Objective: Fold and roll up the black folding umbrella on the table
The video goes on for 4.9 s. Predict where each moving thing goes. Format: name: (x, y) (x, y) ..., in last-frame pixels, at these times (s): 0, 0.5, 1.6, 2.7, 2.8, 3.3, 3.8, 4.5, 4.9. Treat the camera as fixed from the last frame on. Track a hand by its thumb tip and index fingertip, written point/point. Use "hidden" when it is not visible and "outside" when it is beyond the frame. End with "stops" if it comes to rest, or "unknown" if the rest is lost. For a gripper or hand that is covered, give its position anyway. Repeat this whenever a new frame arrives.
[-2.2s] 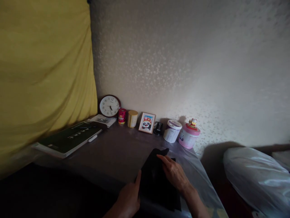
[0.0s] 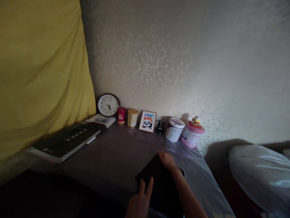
left hand: (139, 201)/(151, 179) (140, 204)/(150, 175) (143, 199)/(148, 180) (146, 195)/(155, 177) (147, 194)/(155, 177) (143, 195)/(150, 175) (143, 199)/(150, 175) (143, 207)/(149, 175) (143, 208)/(148, 176)
right hand: (159, 153)/(157, 156) (182, 172)/(179, 172) (153, 156)/(153, 154) (150, 165)/(146, 166) (150, 162)/(147, 163) (157, 151)/(154, 153) (178, 172)/(175, 169) (174, 175)/(170, 172) (162, 160)/(160, 158)

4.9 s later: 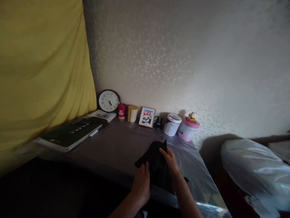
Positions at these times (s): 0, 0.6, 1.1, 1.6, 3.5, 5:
left hand: (143, 188)/(147, 163) (145, 181)/(146, 168) (150, 178)/(154, 164) (148, 180)/(153, 164) (144, 181)/(149, 163) (147, 177)/(152, 162)
right hand: (160, 148)/(159, 148) (151, 148)/(151, 147) (148, 156)/(145, 157) (152, 148)/(149, 147) (152, 145)/(152, 144) (154, 146)/(151, 145)

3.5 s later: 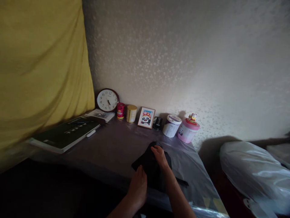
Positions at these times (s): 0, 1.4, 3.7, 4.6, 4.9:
left hand: (143, 185)/(148, 165) (146, 181)/(151, 165) (139, 187)/(143, 159) (142, 190)/(146, 163) (141, 190)/(145, 166)

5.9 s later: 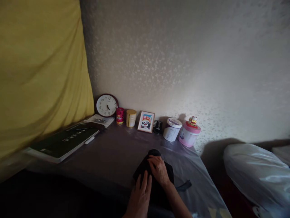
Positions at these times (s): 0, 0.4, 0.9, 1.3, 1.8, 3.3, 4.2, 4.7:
left hand: (140, 203)/(150, 177) (139, 195)/(151, 177) (140, 196)/(151, 177) (138, 204)/(149, 175) (135, 200)/(145, 172) (137, 199)/(140, 178) (141, 191)/(146, 172) (142, 189)/(147, 173)
right hand: (150, 161)/(146, 160) (151, 152)/(150, 153) (149, 154)/(147, 156) (166, 153)/(164, 151) (172, 168)/(170, 171) (146, 157)/(144, 156) (146, 160)/(142, 161) (160, 150)/(157, 151)

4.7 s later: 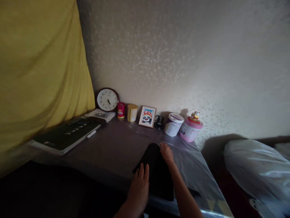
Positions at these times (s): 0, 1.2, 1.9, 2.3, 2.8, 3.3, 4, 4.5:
left hand: (143, 181)/(149, 166) (139, 192)/(145, 166) (140, 190)/(142, 173) (147, 182)/(148, 184) (142, 181)/(148, 166) (143, 181)/(147, 166) (145, 186)/(146, 165) (138, 191)/(144, 165)

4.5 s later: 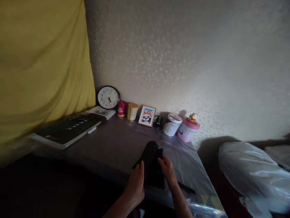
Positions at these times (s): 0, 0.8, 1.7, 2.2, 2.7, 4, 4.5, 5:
black folding umbrella: (152, 165) (149, 166) (149, 165) (150, 165) (150, 164) (158, 166) (154, 165) (155, 166)
left hand: (137, 186)/(143, 162) (139, 185)/(139, 165) (137, 183)/(144, 164) (137, 183)/(143, 163) (136, 188)/(143, 163) (142, 179)/(147, 155) (143, 182)/(147, 161) (142, 185)/(142, 162)
right hand: (159, 157)/(159, 156) (145, 151)/(144, 154) (146, 157)/(142, 155) (151, 141)/(148, 141) (157, 149)/(155, 145) unknown

